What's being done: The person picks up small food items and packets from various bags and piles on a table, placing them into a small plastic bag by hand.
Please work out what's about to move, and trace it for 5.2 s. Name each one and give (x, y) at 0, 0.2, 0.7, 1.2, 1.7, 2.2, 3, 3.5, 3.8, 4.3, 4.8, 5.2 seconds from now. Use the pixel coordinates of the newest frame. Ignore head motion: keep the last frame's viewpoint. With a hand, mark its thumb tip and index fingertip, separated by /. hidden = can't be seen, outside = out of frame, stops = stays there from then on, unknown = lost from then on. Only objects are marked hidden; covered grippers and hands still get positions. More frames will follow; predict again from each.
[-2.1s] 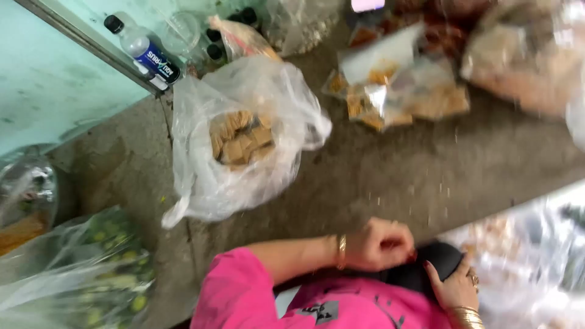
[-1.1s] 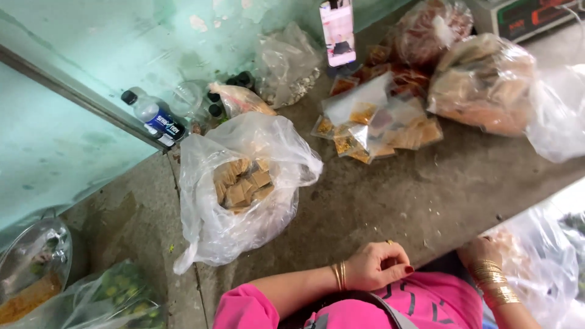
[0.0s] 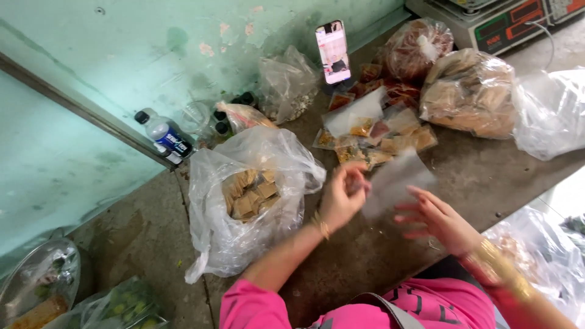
small clear plastic bag: (397, 184) (381, 201) (367, 190) (369, 185) (363, 189) (360, 189) (360, 182) (364, 172) (366, 173) (368, 176) stops
yellow-orange seasoning packet: (362, 127) (362, 127) (362, 127) (370, 122) (374, 149) (373, 161) (362, 188) (363, 186) (363, 187) hidden hidden hidden
brown powder packet: hidden hidden hidden hidden (381, 128) (381, 128) (381, 128) (389, 139) (398, 133) (372, 137) (372, 140) (369, 165)
left hand: (362, 190)/(364, 168) (357, 206)/(358, 184) (369, 179)/(365, 175) (365, 178)/(366, 169) (364, 180)/(360, 174) (356, 171)/(361, 170) (359, 180)/(365, 168) (363, 186)/(374, 178) (365, 187)/(374, 181) (364, 189)/(374, 181) stops
right hand: (421, 201)/(406, 192) (393, 192)/(389, 187) (376, 134)/(374, 127) (377, 122)/(371, 111) (386, 143)/(381, 139) (387, 156)/(381, 147) (365, 165)/(364, 162) (406, 142)/(407, 129) (410, 129)/(410, 127) (393, 134)/(392, 134) (392, 139)/(393, 134) (382, 159)/(379, 169)

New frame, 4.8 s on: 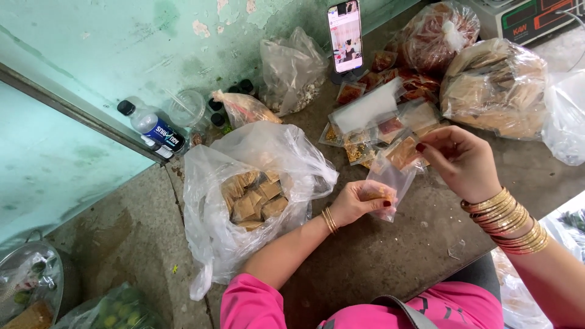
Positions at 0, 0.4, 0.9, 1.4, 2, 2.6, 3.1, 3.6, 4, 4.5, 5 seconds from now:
small clear plastic bag: (388, 186) (388, 189) (398, 191) (397, 185) (398, 183) (402, 192) (403, 192) (404, 197) (469, 189) outside hidden
brown powder packet: (403, 153) (395, 178) (390, 202) (386, 197) (393, 197) (400, 207) (400, 207) hidden hidden hidden hidden
red chili sauce packet: (371, 81) (371, 81) (361, 88) (353, 93) (422, 140) (434, 165) (437, 160) (404, 197) (479, 196) outside hidden
left hand: (388, 207)/(392, 195) (386, 208)/(395, 193) (393, 206)/(397, 196) (392, 204)/(393, 194) (393, 204)/(396, 202) (398, 210)/(407, 195) (400, 209)/(407, 190) (399, 219)/(403, 203) (390, 197)/(407, 186) (419, 215)/(423, 206) (385, 146)/(391, 138)
right hand: (422, 149)/(422, 143) (406, 170)/(400, 178) (351, 98)/(352, 77) (361, 102)/(359, 90) (429, 138)/(425, 131) (434, 146)/(425, 144) (444, 141)/(433, 140) (416, 174)/(407, 170) (473, 205)/(491, 216) outside outside

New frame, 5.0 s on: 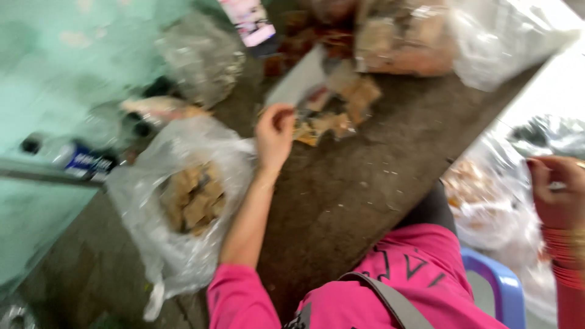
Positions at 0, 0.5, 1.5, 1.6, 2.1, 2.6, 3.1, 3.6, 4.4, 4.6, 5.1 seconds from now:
small clear bag containing a red packet: (322, 91) (319, 93) (280, 167) (279, 166) (289, 169) (289, 169) (274, 165) (286, 167) (295, 171) (295, 172) (295, 177)
yellow-orange seasoning packet: hidden hidden (299, 139) (299, 139) (304, 140) (309, 141) (298, 152) (292, 134) (276, 153) (282, 152) (287, 161)
brown powder packet: (342, 125) (329, 135) (257, 150) (225, 175) stops
left hand: (288, 117)/(291, 109) (311, 105)/(310, 102) (282, 178)/(291, 166) (276, 175)/(288, 165) (282, 181)/(290, 172) (279, 179)/(289, 177) (262, 170)/(275, 166) (281, 178)/(286, 176) (277, 185)/(291, 177) (283, 193)/(295, 177) (284, 205)/(294, 190)
right hand: (534, 161)/(534, 162) (337, 118)/(336, 114) (333, 145)/(323, 131) (336, 131)/(333, 130) (303, 150)/(308, 122) (311, 152)/(303, 126) (308, 153)/(314, 142) (293, 152)/(290, 122) (284, 147)/(282, 144) (283, 152)/(286, 155) (290, 158)/(307, 173)

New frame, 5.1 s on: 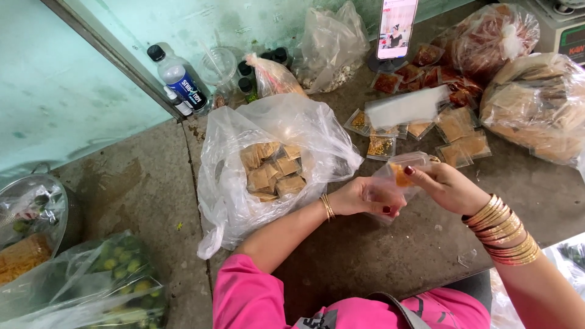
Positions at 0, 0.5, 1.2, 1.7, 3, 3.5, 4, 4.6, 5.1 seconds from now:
small clear bag containing a red packet: (388, 190) (395, 187) (390, 189) (394, 191) (396, 196) (391, 196) (506, 210) outside hidden
yellow-orange seasoning packet: (405, 173) (409, 148) (406, 162) (418, 169) (426, 169) (393, 193) (492, 216) outside hidden
left hand: (390, 211)/(404, 201) (391, 210)/(404, 197) (393, 203)/(399, 194) (394, 205)/(406, 192) (390, 189)/(407, 182) (389, 208)/(397, 193) (396, 204)/(406, 193) (406, 212)/(407, 205) (407, 159)/(405, 159)
right hand: (409, 171)/(412, 192) (418, 146)/(428, 142) (412, 159)/(424, 151) (443, 160)/(440, 159) (448, 162)/(440, 158) (417, 175)/(408, 175) (532, 232)/(523, 230) outside outside

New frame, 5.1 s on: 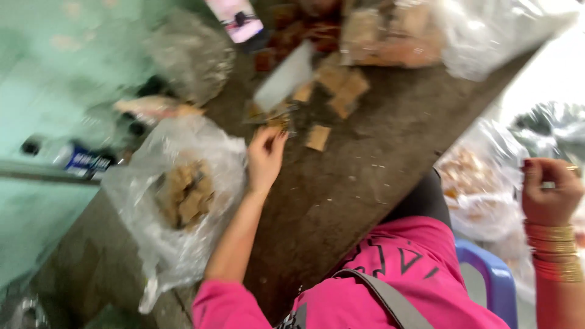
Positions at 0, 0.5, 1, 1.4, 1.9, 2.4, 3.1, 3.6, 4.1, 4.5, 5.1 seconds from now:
brown powder packet: (318, 138) (318, 138) (318, 138) (318, 138) (318, 138) (318, 138) (318, 138) (317, 145) (307, 135) (306, 133) (302, 150)
small clear plastic bag: hidden (293, 67) (324, 143) (303, 175) (293, 187) (293, 196) (294, 191) (288, 192) (280, 188) (281, 188) (289, 191)
red chili sauce packet: hidden hidden hidden hidden hidden (275, 135) (290, 128) (303, 138) (306, 134) (304, 133) (298, 154)
left hand: (284, 135)/(283, 135) (279, 82)/(277, 60) (308, 136)/(326, 142) (293, 170)/(303, 170) (291, 172)/(295, 170) (298, 176)/(301, 169) (295, 173)/(299, 170) (287, 171)/(291, 169) (277, 169)/(279, 168) (275, 168)/(280, 167) (283, 171)/(288, 165)
right hand: (531, 157)/(528, 163) (389, 175)/(390, 176) (351, 169)/(360, 129) (308, 153)/(310, 153) (324, 21)/(334, 39) (269, 129)/(273, 120) (288, 121)/(291, 117) (306, 155)/(320, 137) (305, 142)/(298, 131) (303, 143)/(295, 131) (303, 152)/(296, 138)

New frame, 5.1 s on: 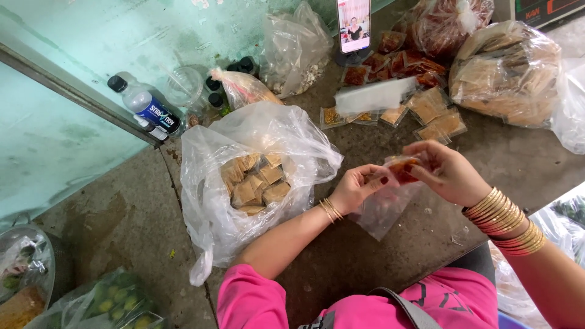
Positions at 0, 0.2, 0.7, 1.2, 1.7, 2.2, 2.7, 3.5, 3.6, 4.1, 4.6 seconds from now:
small clear plastic bag: (386, 203) (385, 208) (386, 209) (389, 201) outside outside hidden hidden hidden hidden hidden
red chili sauce packet: (404, 170) (398, 176) (396, 187) (384, 206) outside outside hidden hidden hidden hidden hidden
stack of clear plastic bags: (375, 96) (375, 96) (375, 96) (375, 96) (375, 96) (375, 96) (395, 96) (379, 105) (381, 106) (373, 111) (373, 111)
small clear plastic bag: hidden hidden hidden hidden hidden hidden hidden (372, 87) (371, 88) (345, 71) (306, 86)
left hand: (386, 181)/(390, 177) (388, 185)/(392, 178) (389, 180)/(393, 177) (386, 175)/(393, 167) (406, 188)/(408, 187) (401, 189)/(403, 190) (383, 117)/(385, 80) (365, 98)/(363, 83) (366, 93)/(363, 86) (352, 73)/(344, 73) (307, 83)/(324, 75)
right hand: (412, 169)/(406, 153) (402, 170)/(405, 169) (403, 168)/(403, 159) (395, 187)/(396, 182) outside outside (535, 197)/(536, 197) (396, 138)/(395, 132) (392, 141)/(393, 137) (399, 145)/(396, 141) (330, 146)/(330, 144)

